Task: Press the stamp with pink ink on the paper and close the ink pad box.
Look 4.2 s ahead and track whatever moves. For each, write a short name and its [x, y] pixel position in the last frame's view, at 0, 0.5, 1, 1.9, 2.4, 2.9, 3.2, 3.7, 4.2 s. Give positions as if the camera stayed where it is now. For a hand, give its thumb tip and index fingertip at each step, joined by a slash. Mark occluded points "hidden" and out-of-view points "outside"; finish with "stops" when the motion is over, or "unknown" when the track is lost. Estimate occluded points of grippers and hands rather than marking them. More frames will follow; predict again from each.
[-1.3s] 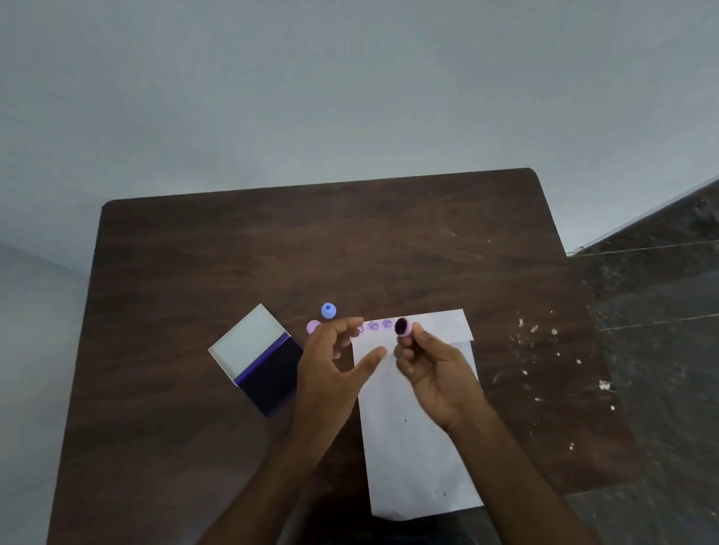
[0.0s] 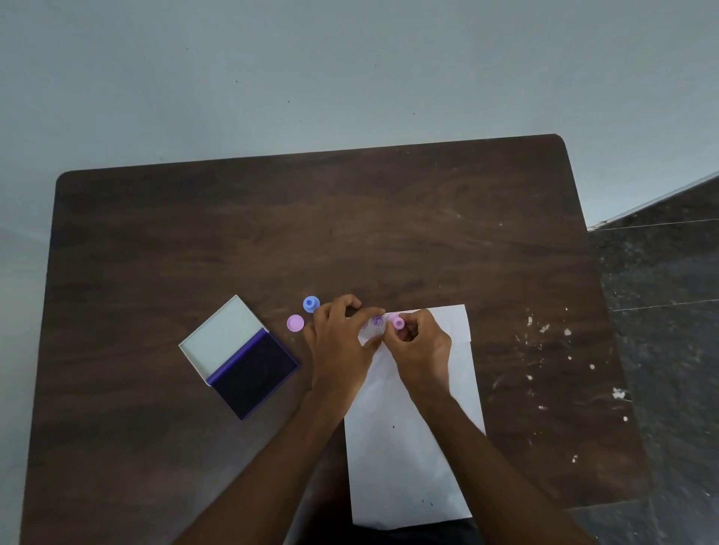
small pink stamp: [398, 323] [395, 321] [395, 320] [394, 319] [394, 319] [411, 314] [363, 328] [354, 321] [358, 322]
left hand: [383, 331]/[367, 314] [383, 333]/[363, 315] [383, 331]/[365, 313] [383, 328]/[362, 310] [380, 330]/[361, 312] [384, 332]/[370, 307] [350, 343]/[346, 324] [297, 329]/[271, 310] [292, 315]/[282, 315]
right hand: [388, 320]/[398, 319] [386, 318]/[396, 319] [384, 315]/[396, 320] [382, 315]/[394, 319] [380, 315]/[394, 318] [407, 311]/[411, 309] [368, 328]/[365, 318] [362, 328]/[345, 328] [363, 328]/[349, 325]

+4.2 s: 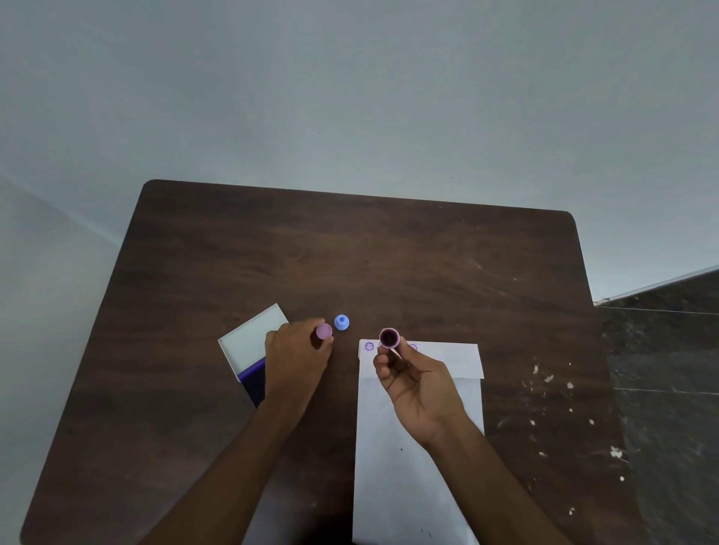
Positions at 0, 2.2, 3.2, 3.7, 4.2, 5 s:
small pink stamp: [390, 338] [360, 340] [321, 333] [317, 332] stops
round pink stamp cap: [324, 331] [353, 340] hidden hidden hidden hidden
left hand: [326, 327]/[315, 327] [353, 349]/[335, 331] [297, 356]/[287, 336] [281, 365]/[272, 346] [267, 366]/[263, 355] [214, 367]/[221, 361]
right hand: [394, 344]/[381, 341] [370, 336]/[356, 334] [324, 324]/[326, 344] [317, 328]/[323, 336] [320, 350]/[326, 338] [287, 326]/[287, 331]

